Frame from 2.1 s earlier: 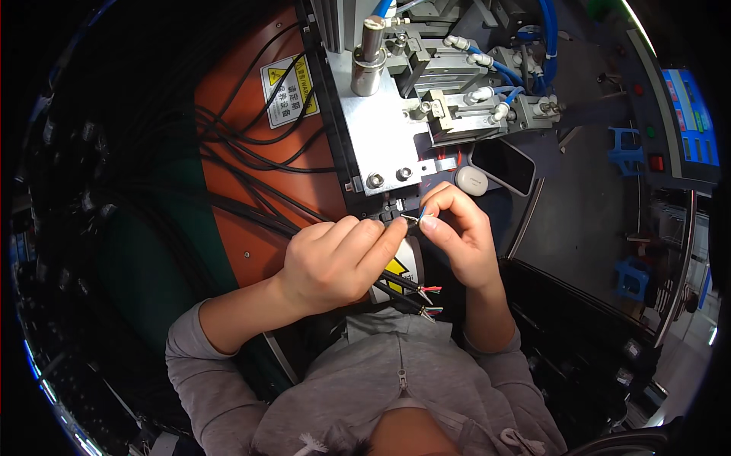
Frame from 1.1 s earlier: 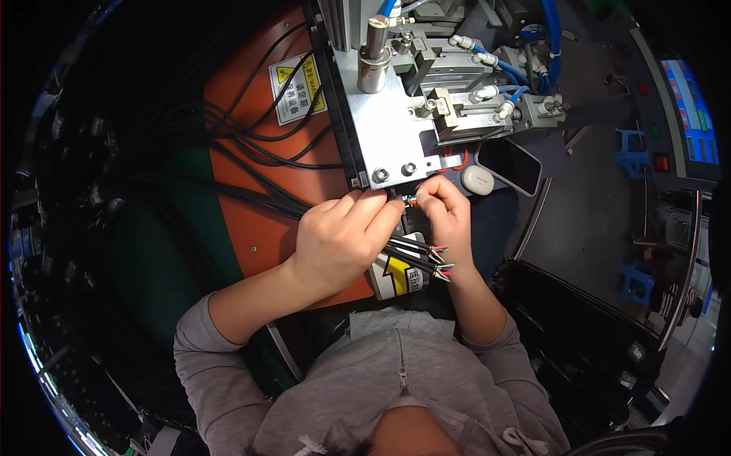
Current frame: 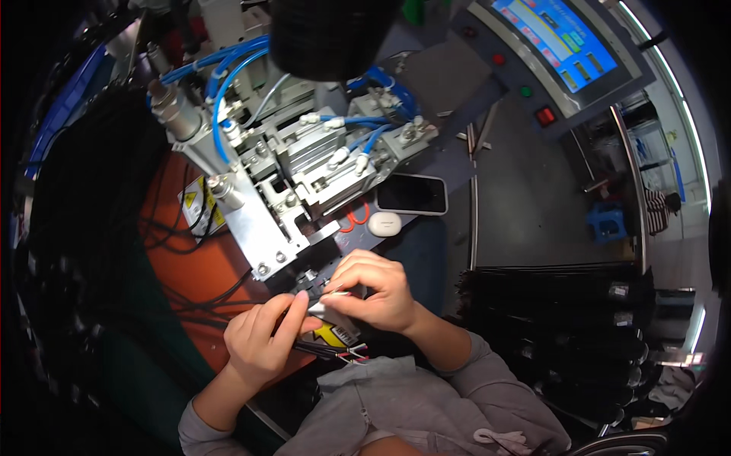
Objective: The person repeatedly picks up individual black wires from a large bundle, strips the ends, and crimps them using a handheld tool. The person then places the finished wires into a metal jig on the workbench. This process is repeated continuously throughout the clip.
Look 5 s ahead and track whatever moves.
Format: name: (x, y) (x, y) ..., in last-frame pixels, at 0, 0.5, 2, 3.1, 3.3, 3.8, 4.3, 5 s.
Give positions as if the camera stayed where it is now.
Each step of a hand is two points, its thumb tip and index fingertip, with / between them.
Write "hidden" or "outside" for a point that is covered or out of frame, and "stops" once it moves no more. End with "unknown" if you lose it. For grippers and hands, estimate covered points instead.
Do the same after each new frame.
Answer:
bunch of black cables with stripped ends: (226, 320) (220, 322) (237, 319) (213, 308) (217, 308) (228, 312) stops
left hand: (317, 322)/(300, 295) (302, 310)/(291, 298) (299, 303)/(304, 280) (294, 318)/(300, 296) (297, 317)/(300, 295) (309, 308)/(302, 294) (296, 298)/(298, 283) (298, 302)/(306, 285)
right hand: (325, 301)/(333, 291) (308, 297)/(309, 276) (328, 268)/(330, 270) (326, 308)/(319, 298) (324, 312)/(327, 301) (312, 300)/(309, 286) (322, 284)/(333, 280) (327, 285)/(334, 280)

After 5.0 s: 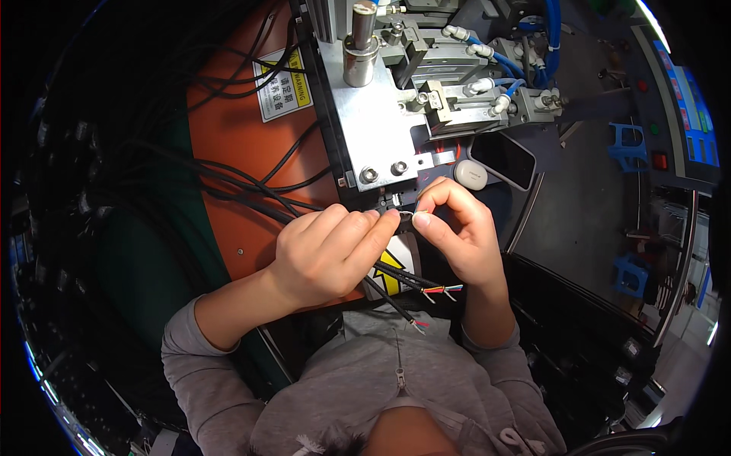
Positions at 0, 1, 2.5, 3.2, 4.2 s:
bunch of black cables with stripped ends: (281, 212) (285, 207) (270, 227) stops
left hand: (369, 228)/(390, 212) (372, 222)/(384, 204) (386, 242)/(388, 227) (395, 244)/(393, 227) (389, 236)/(389, 221)
right hand: (410, 219)/(417, 216) (403, 194)/(406, 196) (426, 220)/(404, 215) (407, 231)/(416, 217) (408, 235)/(411, 220)

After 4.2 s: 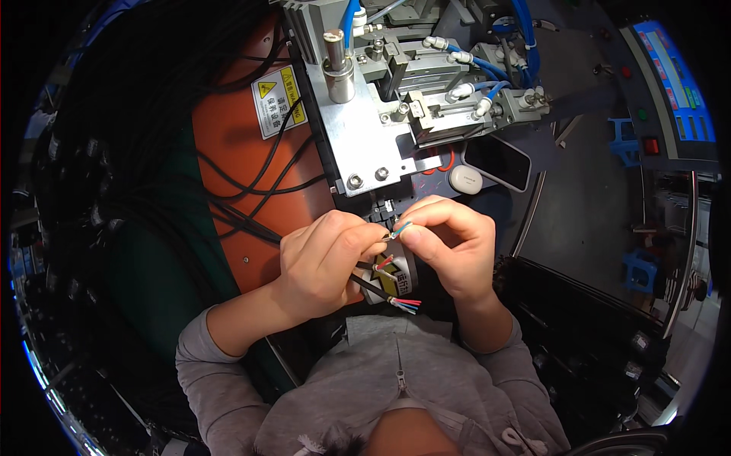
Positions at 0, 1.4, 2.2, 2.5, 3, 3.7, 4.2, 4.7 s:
bunch of black cables with stripped ends: (270, 235) (274, 241) (276, 226) (277, 223) (278, 222) (282, 224) (284, 225) (288, 229)
left hand: (382, 240)/(379, 225) (369, 226)/(383, 210) (393, 243)/(393, 213) (378, 246)/(377, 230) (368, 238)/(366, 237) (373, 242)/(369, 243) (372, 233)/(370, 236) (375, 240)/(393, 215)
right hand: (398, 238)/(400, 223) (400, 199)/(404, 196) (406, 243)/(415, 223) (392, 226)/(414, 207) (387, 222)/(399, 220) (392, 223)/(405, 218) (394, 218)/(410, 217) (405, 205)/(410, 204)

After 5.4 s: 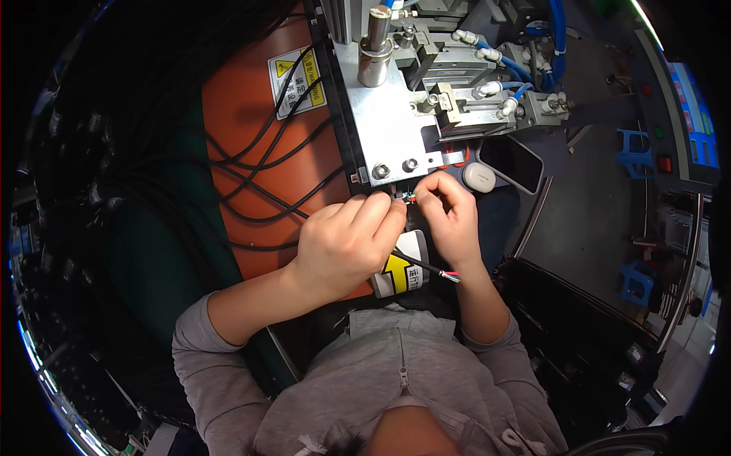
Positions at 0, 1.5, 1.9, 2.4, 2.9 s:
bunch of black cables with stripped ends: (292, 210) (286, 219) (273, 227) (265, 232) (263, 233)
left hand: (385, 220)/(399, 202) (396, 242)/(402, 232) (381, 224)/(397, 211) (378, 235)/(404, 204) (380, 226)/(400, 202)
right hand: (416, 194)/(418, 196) (413, 220)/(430, 211) (422, 216)/(432, 212) (420, 197)/(423, 195) (416, 195)/(419, 196)

